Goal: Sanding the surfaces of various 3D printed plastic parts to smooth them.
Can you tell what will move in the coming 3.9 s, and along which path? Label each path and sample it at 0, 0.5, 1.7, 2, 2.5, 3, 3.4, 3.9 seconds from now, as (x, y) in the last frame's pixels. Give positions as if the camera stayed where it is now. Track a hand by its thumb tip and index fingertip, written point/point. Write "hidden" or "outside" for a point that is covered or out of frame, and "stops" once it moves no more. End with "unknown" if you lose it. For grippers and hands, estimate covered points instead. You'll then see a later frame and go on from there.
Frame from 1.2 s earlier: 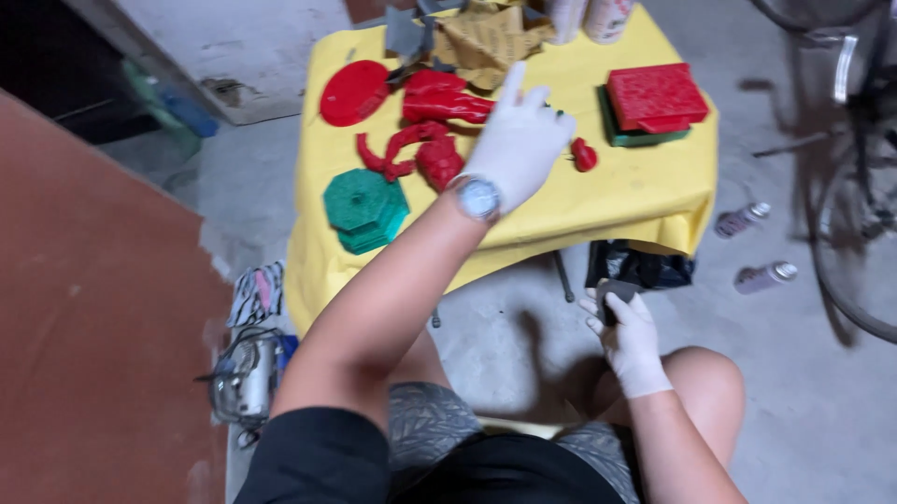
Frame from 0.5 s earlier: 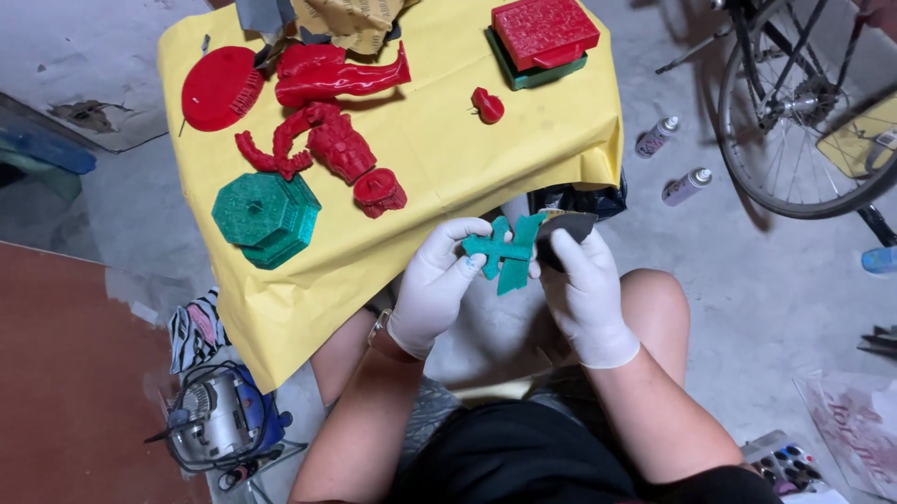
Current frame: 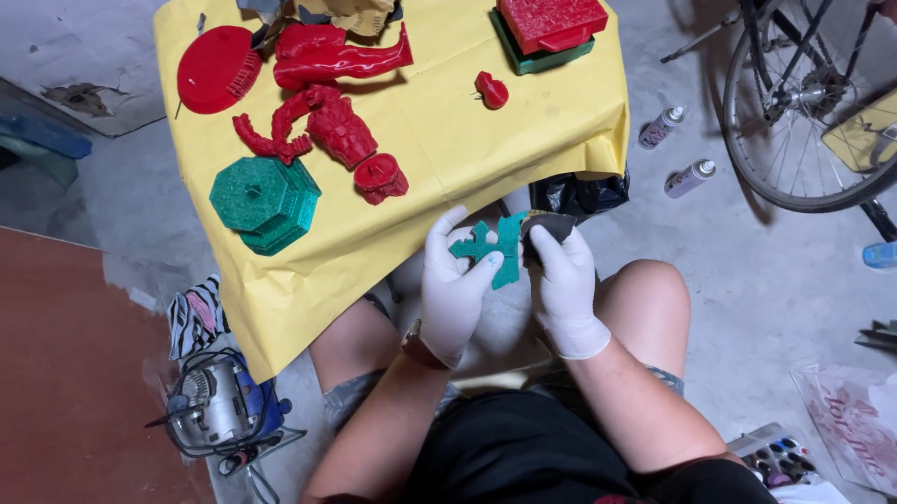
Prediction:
green cross-shaped plastic part: (493, 249) (491, 252) (476, 235) (476, 232) (491, 256) (495, 268) (491, 261) (488, 252)
dark piece of sandpaper: (547, 228) (521, 231) (534, 221) (513, 264) (512, 244) (524, 250) (531, 252) (512, 246)
left hand: (494, 256)/(468, 222) (487, 249)/(479, 237) (474, 239)/(463, 233) (475, 235)/(461, 227) (495, 260)/(486, 251) (495, 264)/(492, 248) (494, 264)/(489, 238) (491, 263)/(484, 202)
right hand: (534, 224)/(536, 231) (525, 239)/(510, 234) (545, 237)/(536, 207) (524, 272)/(512, 243) (548, 251)/(517, 217) (545, 251)/(514, 232) (553, 254)/(523, 235) (541, 253)/(509, 229)

